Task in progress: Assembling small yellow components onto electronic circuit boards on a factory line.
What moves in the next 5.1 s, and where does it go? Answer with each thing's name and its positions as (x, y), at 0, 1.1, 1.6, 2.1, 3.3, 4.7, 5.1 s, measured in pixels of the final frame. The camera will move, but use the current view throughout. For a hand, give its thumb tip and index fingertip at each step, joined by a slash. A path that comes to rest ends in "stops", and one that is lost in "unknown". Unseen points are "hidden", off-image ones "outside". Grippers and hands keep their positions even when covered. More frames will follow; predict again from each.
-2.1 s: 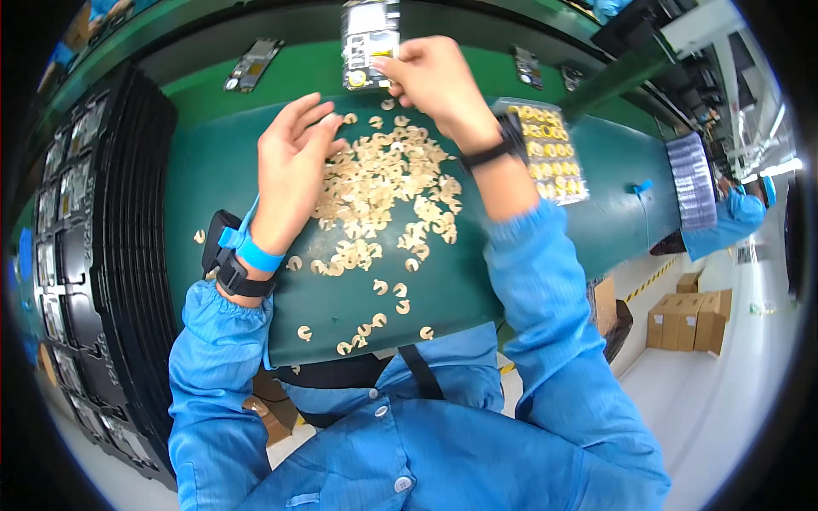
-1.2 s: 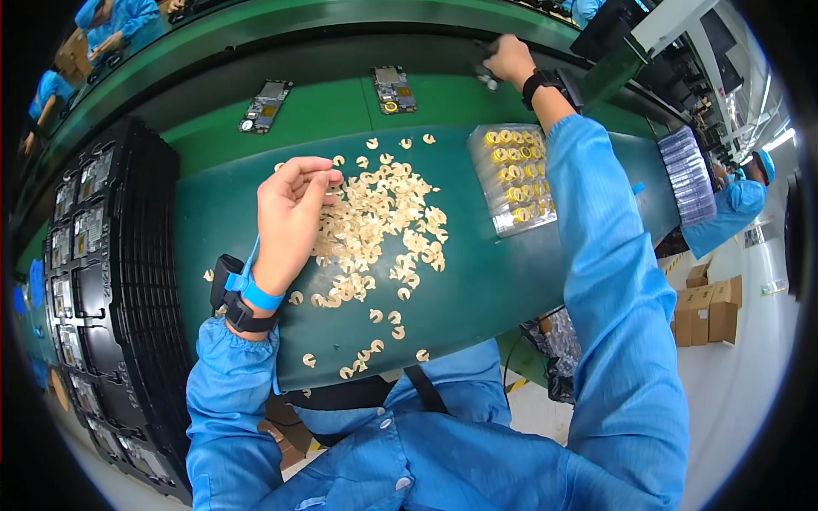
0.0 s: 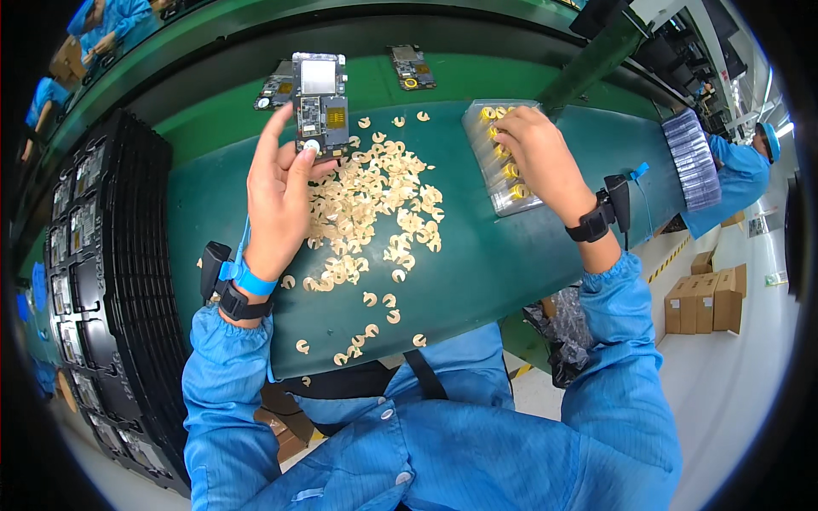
dark circuit board with silver shield: (320, 105) (323, 117) (306, 124) (312, 118) (315, 124) (345, 104) (346, 103)
left hand: (312, 152)/(302, 111) (318, 157)/(330, 155) (323, 154)/(324, 143) (313, 151)/(326, 144) (315, 150)/(330, 146) (317, 150)/(335, 120) (313, 148)/(333, 120)
right hand: (508, 140)/(505, 131) (335, 156)/(333, 147) (342, 160)/(347, 154) (339, 163)/(342, 156) (346, 152)/(338, 135) (343, 149)/(345, 148) (341, 148)/(343, 148)

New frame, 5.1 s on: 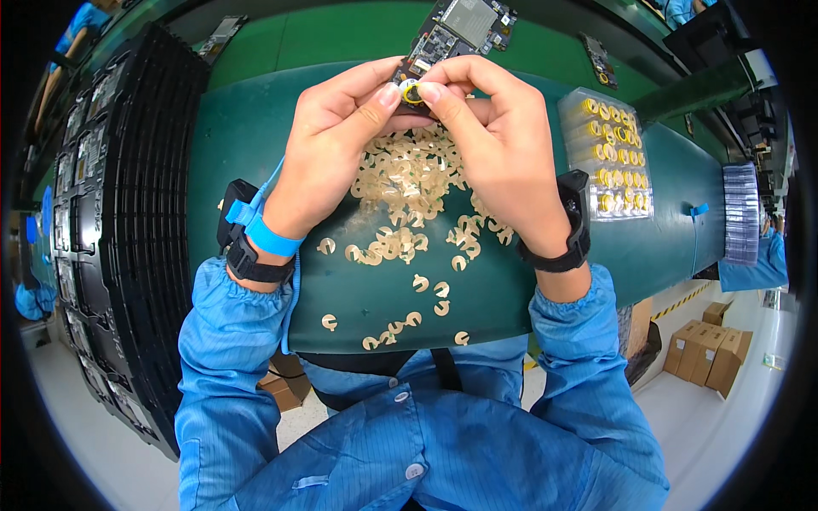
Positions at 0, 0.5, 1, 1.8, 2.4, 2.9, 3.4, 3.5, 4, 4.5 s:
dark circuit board with silver shield: (452, 45) (443, 44) (435, 49) (433, 48) (428, 44) (413, 18) (580, 29) stops
dark circuit board with silver shield: (544, 34) (544, 34) (544, 34) (544, 34) (544, 34) (544, 34) (570, 34) (574, 34) (458, 16) (473, 53)
small yellow ring component: (412, 91) (411, 91) (410, 87) (402, 81) (398, 84) (388, 63) (558, 37) stops
left hand: (396, 90)/(423, 63) (398, 91)/(424, 62) (407, 96)/(422, 55) (387, 80)/(410, 53) (387, 81)/(410, 50) (371, 73)/(375, 51) (368, 81)/(369, 57) (372, 82)/(376, 60) (379, 75)/(395, 73) (387, 91)/(395, 82)
right hand: (431, 99)/(432, 99) (430, 99)/(432, 98) (430, 96)/(433, 90) (439, 104)/(415, 75) (442, 113)/(414, 74) (424, 42)/(435, 70) (543, 21)/(550, 27) (552, 38)/(567, 41) (445, 30)/(454, 31) (587, 140)/(600, 138)

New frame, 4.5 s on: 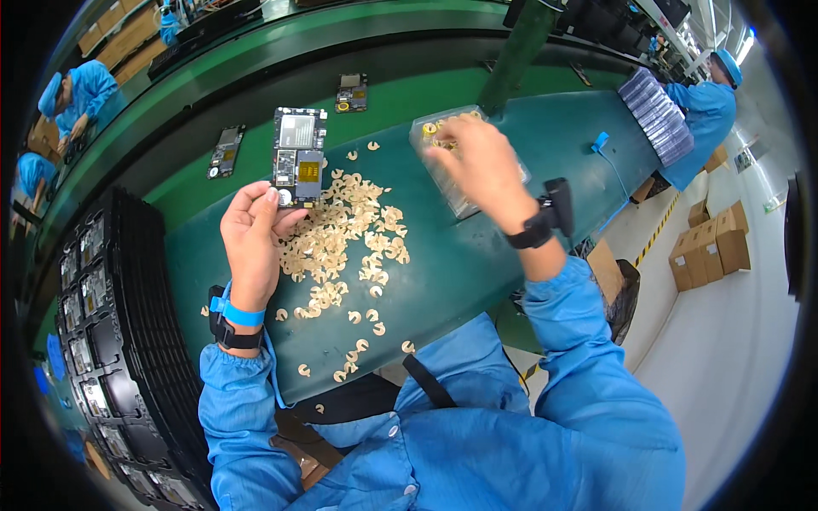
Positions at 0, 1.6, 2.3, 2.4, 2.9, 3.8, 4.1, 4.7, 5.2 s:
dark circuit board with silver shield: (298, 156) (277, 175) (284, 160) (287, 166) (278, 167) (285, 164) (293, 165) stops
small yellow ring component: hidden (279, 192) (275, 195) (276, 192) (277, 188) (287, 190) (294, 177) (288, 195) (289, 196)
right hand: (428, 157)/(440, 149) (297, 197)/(300, 189) (290, 203)/(291, 195) (291, 203)/(291, 193) (302, 192)/(308, 180) (302, 196)/(302, 189) (302, 177)/(305, 180) (298, 191)/(309, 193) (301, 190)/(307, 190)

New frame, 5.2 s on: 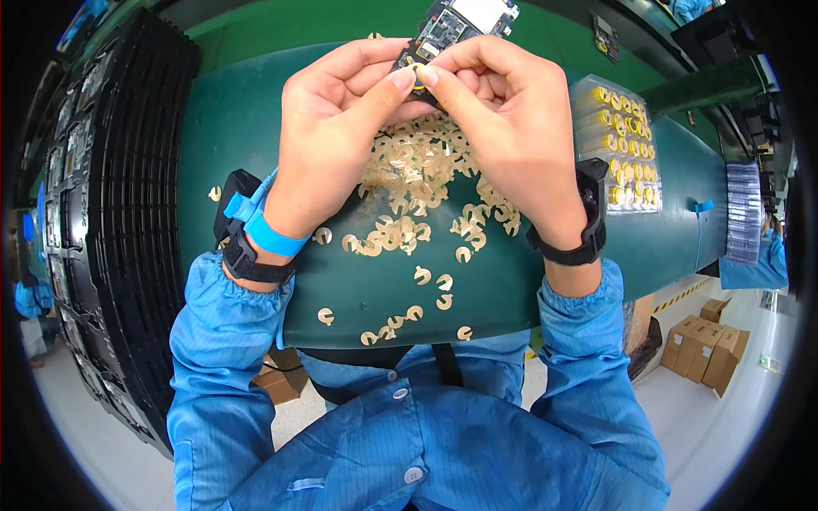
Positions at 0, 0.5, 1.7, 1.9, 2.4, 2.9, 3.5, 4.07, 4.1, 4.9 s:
dark circuit board with silver shield: (452, 34) (448, 33) outside outside stops
dark circuit board with silver shield: hidden hidden hidden (510, 8) outside (449, 20) (421, 31) (429, 35) (429, 33) (424, 26)
small yellow ring component: (417, 77) (410, 74) outside (584, 7) stops
left hand: (406, 74)/(422, 48) (402, 70)/(416, 41) (382, 59)/(387, 38) (382, 63)/(392, 47) (406, 72)/(422, 73) (388, 67)/(408, 61) (378, 72)/(392, 34) (391, 74)/(409, 66) (391, 76)/(408, 68) (400, 80)/(405, 86)
right hand: (436, 78)/(442, 82) (436, 81)/(437, 71) outside (500, 6)/(523, 2) outside (622, 174)/(631, 161) (627, 135)/(628, 131) (608, 185)/(617, 178) (609, 183)/(618, 179) (427, 74)/(418, 69)

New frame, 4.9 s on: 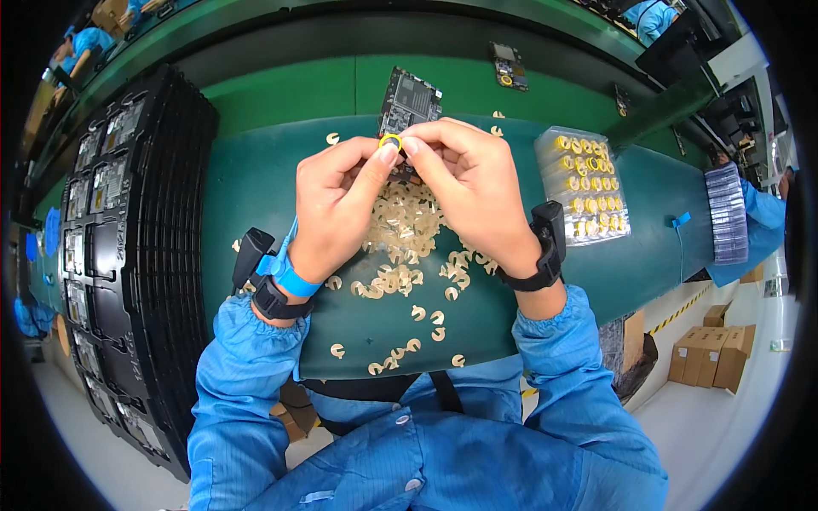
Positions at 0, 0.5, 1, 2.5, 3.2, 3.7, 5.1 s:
dark circuit board with silver shield: (409, 112) (416, 117) (392, 122) (408, 121) (428, 101) (432, 117) (419, 134)
small yellow ring component: (390, 143) (397, 147) (409, 147) (397, 145) (406, 147) stops
left hand: (392, 155)/(397, 159) (397, 158)/(399, 160) (397, 156)/(400, 150) (387, 145)/(406, 149) (386, 141)/(404, 117) (386, 142)/(406, 119) (390, 141)/(403, 112)
right hand: (413, 150)/(406, 145) (415, 164)/(415, 152) (422, 169)/(425, 161) (423, 162)/(422, 142) (421, 151)/(423, 152) (421, 152)/(421, 148) (420, 149)/(423, 145)

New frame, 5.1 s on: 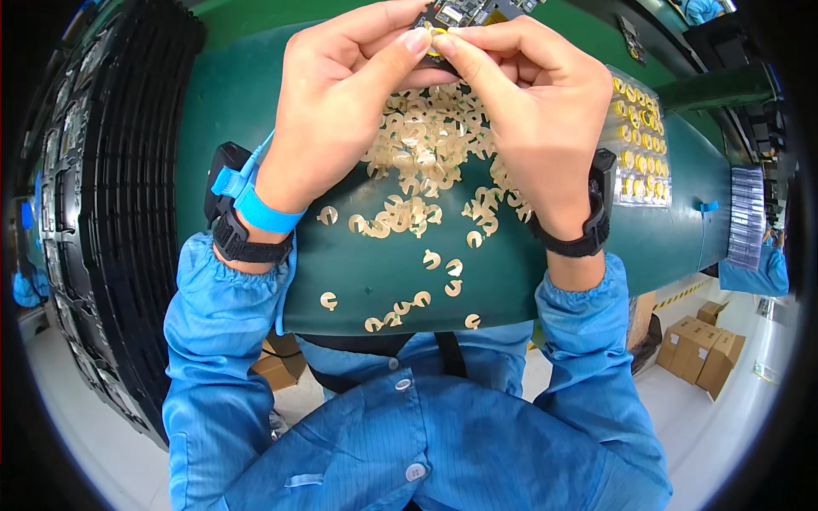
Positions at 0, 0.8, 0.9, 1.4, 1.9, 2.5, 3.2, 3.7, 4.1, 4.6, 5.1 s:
dark circuit board with silver shield: (467, 15) (450, 25) (444, 25) (434, 42) outside outside outside stops
small yellow ring component: (435, 42) (437, 42) (433, 42) (422, 35) (423, 28) outside outside hidden hidden hidden hidden
small yellow ring component: hidden hidden hidden hidden hidden hidden hidden hidden (518, 43) (498, 57) hidden
left hand: (416, 36)/(434, 8) (412, 38)/(436, 4) (412, 36)/(434, 5) (404, 27)/outside (409, 26)/outside (378, 13)/outside (341, 21)/(352, 13) (426, 21)/(437, 14) (513, 52)/(523, 58) (487, 62)/(501, 67) (473, 61)/(476, 59)
right hand: (457, 51)/(460, 47) (467, 51)/(472, 40) (468, 51)/(465, 34) (472, 47)/(458, 18) (465, 58)/(458, 28) outside (665, 176)/(666, 162) (659, 164)/(657, 152) (527, 53)/(530, 42) (509, 64)/(510, 70) (500, 68)/(496, 77)

